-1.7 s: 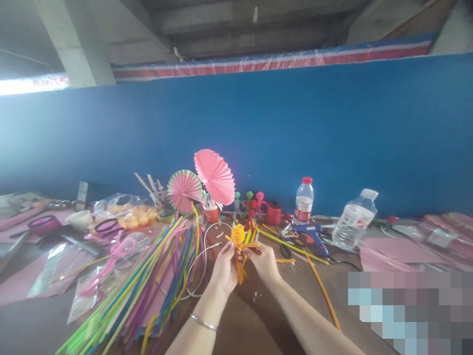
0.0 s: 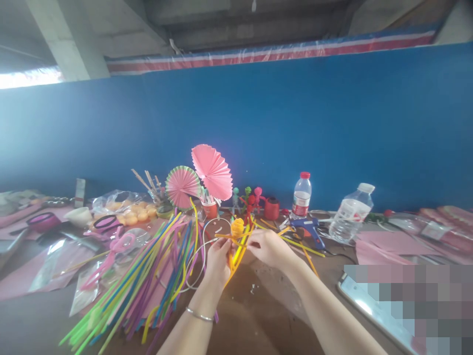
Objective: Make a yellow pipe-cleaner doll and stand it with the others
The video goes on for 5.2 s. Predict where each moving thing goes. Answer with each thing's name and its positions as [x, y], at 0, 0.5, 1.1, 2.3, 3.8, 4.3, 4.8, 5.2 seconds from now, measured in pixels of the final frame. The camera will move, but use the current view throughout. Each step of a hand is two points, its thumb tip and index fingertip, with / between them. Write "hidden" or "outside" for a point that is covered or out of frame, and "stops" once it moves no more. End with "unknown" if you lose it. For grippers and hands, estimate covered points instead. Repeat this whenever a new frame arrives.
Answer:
yellow pipe-cleaner doll: [235, 240] [242, 244] [244, 265] [227, 238] [233, 238] [222, 234] [231, 240] [257, 262]
left hand: [235, 240]/[231, 239] [241, 244]/[237, 240] [247, 261]/[248, 261] [227, 240]/[224, 236] [235, 239]/[230, 237] [229, 238]/[226, 237] [234, 241]/[232, 239] [254, 271]/[253, 266]
right hand: [251, 245]/[250, 252] [260, 240]/[257, 245] [240, 255]/[244, 260] [238, 254]/[237, 259] [247, 248]/[250, 253] [232, 263]/[230, 266] [252, 233]/[249, 235] [255, 248]/[257, 249]

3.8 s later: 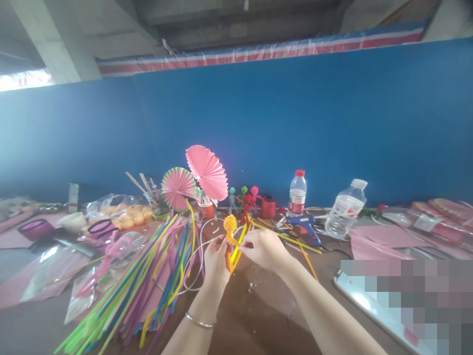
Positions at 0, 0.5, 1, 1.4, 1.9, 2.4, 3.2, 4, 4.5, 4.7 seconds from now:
yellow pipe-cleaner doll: [230, 238] [218, 235] [228, 240] [253, 261] [227, 237] [232, 241] [234, 239] [239, 243] [240, 246] [239, 247]
left hand: [231, 239]/[227, 237] [225, 238]/[222, 237] [230, 241]/[228, 239] [251, 270]/[249, 265] [228, 240]/[223, 237] [232, 245]/[229, 244] [233, 242]/[229, 238] [237, 241]/[237, 240] [240, 247]/[233, 227] [239, 247]/[231, 228]
right hand: [243, 247]/[247, 252] [228, 263]/[226, 266] [248, 232]/[246, 234] [252, 247]/[254, 248] [245, 254]/[244, 260] [258, 233]/[257, 236] [237, 241]/[237, 241] [241, 239]/[242, 237] [243, 243]/[245, 238] [242, 246]/[244, 243]

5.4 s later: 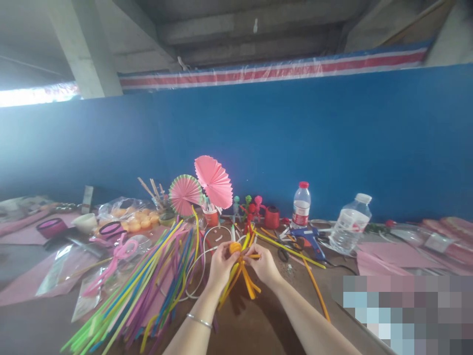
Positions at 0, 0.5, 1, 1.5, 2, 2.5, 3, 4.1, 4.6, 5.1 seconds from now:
yellow pipe-cleaner doll: [241, 257] [242, 256] [239, 255] [241, 252] [243, 251] [243, 251] [240, 250] [256, 272] [251, 273] [239, 246]
left hand: [238, 253]/[235, 244] [239, 253]/[235, 241] [236, 250]/[232, 239] [243, 255]/[241, 252] [241, 253]/[241, 248] [243, 255]/[244, 252] [239, 253]/[235, 249] [246, 267]/[253, 266] [244, 264]/[245, 255] [233, 247]/[226, 244]
right hand: [244, 256]/[247, 258] [246, 252]/[249, 253] [244, 255]/[246, 257] [246, 255]/[245, 256] [248, 252]/[247, 252] [248, 252]/[246, 254] [246, 253]/[246, 251] [255, 251]/[254, 253] [247, 256]/[246, 259] [249, 256]/[252, 264]

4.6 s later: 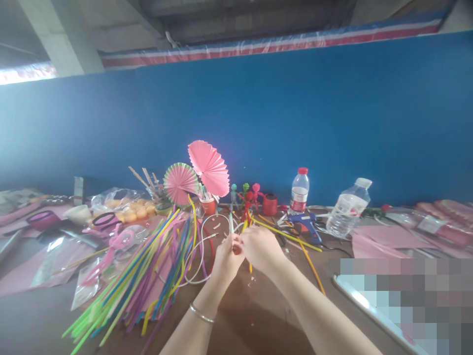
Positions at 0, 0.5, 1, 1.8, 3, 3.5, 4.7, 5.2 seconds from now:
yellow pipe-cleaner doll: [248, 258] [236, 233] [263, 267] [267, 271] [229, 231] [237, 235] [248, 239] [237, 255]
left hand: [242, 251]/[242, 242] [230, 234]/[223, 231] [252, 262]/[251, 253] [257, 270]/[257, 262] [227, 237]/[222, 239] [233, 241]/[229, 237] [242, 246]/[233, 245] [236, 247]/[233, 248]
right hand: [245, 243]/[243, 246] [246, 243]/[249, 250] [254, 230]/[257, 233] [262, 252]/[262, 249] [242, 241]/[234, 242] [250, 237]/[248, 239] [255, 236]/[252, 238] [239, 243]/[238, 248]

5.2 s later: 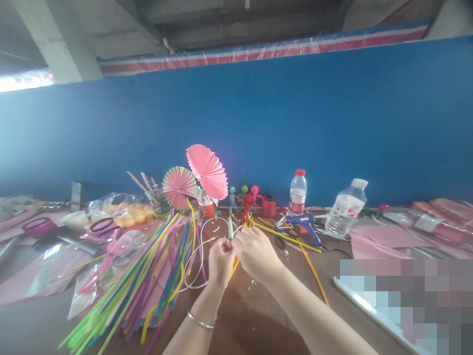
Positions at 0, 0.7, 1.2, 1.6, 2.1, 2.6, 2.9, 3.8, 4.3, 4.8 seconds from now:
yellow pipe-cleaner doll: [236, 258] [259, 261] [246, 245] [236, 233] [244, 237] [245, 240] [242, 243] [238, 245] [238, 244] [233, 241]
left hand: [236, 250]/[233, 251] [250, 260]/[239, 256] [245, 258]/[247, 255] [233, 240]/[231, 238] [240, 244]/[239, 242] [239, 245]/[243, 241] [240, 249]/[240, 250] [240, 249]/[238, 245] [237, 244]/[237, 242] [237, 243]/[236, 243]
right hand: [238, 246]/[238, 251] [253, 250]/[251, 249] [248, 254]/[242, 257] [251, 238]/[245, 237] [240, 239]/[238, 241] [242, 239]/[242, 244] [239, 244]/[239, 247] [241, 248]/[240, 250] [239, 246]/[236, 246] [240, 243]/[238, 240]

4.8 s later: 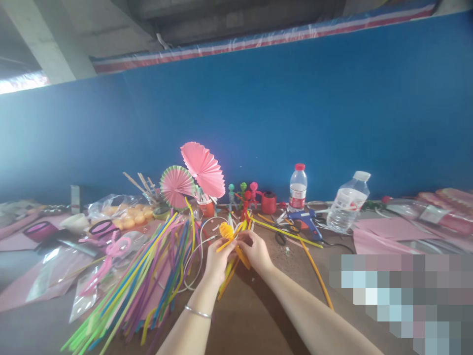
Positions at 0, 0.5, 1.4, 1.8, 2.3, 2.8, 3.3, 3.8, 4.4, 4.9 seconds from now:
yellow pipe-cleaner doll: [232, 240] [226, 239] [235, 244] [225, 237] [227, 240] [231, 240] [222, 235] [212, 232] [233, 230] [232, 227]
long yellow pipe cleaner: [232, 268] [232, 268] [232, 268] [232, 268] [232, 268] [232, 268] [232, 268] [237, 255] [258, 263] [248, 262]
left hand: [236, 242]/[235, 241] [230, 239]/[228, 238] [236, 244]/[238, 245] [229, 238]/[227, 237] [233, 242]/[230, 240] [234, 243]/[234, 239] [226, 237]/[225, 234] [219, 235]/[215, 232] [233, 240]/[229, 231] [233, 239]/[232, 230]
right hand: [239, 242]/[237, 238] [233, 248]/[229, 240] [239, 252]/[237, 256] [235, 250]/[233, 243] [235, 248]/[236, 248] [238, 244]/[236, 246] [241, 241]/[238, 242] [236, 261]/[233, 264] [237, 243]/[238, 242] [239, 240]/[236, 243]

